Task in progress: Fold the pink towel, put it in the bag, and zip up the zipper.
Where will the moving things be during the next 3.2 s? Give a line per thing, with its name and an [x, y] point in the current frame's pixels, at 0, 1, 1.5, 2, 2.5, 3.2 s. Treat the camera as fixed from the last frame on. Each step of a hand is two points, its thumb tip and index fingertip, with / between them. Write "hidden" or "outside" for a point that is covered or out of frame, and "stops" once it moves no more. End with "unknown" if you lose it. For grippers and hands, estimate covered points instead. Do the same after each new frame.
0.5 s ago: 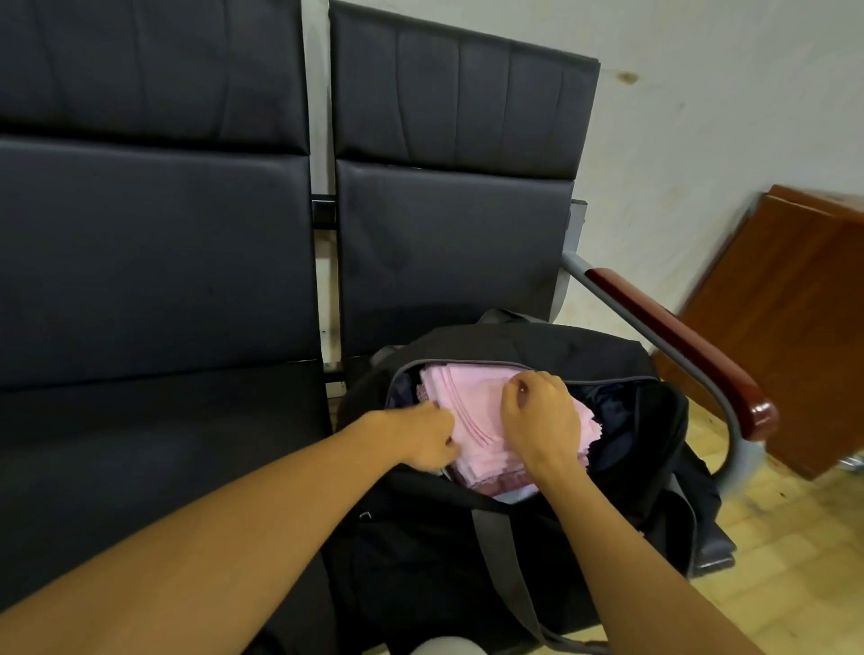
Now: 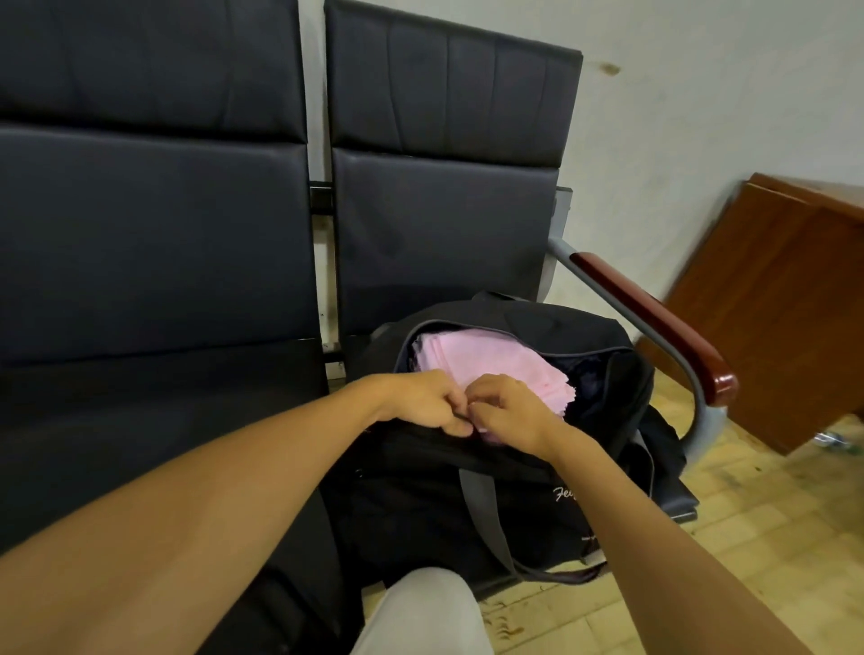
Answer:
black duffel bag: [506, 452] [487, 438] [496, 436] [496, 435] [481, 434] [519, 427]
left hand: [470, 429]/[461, 432] [360, 393]/[351, 394] [356, 374]/[354, 392] [363, 404]/[359, 398] [329, 403]/[331, 402] [508, 363]/[517, 341]
right hand: [471, 410]/[462, 421] [504, 375]/[509, 366] [341, 403]/[347, 372] [352, 374]/[355, 381] [517, 332]/[515, 332] [543, 330]/[544, 347]

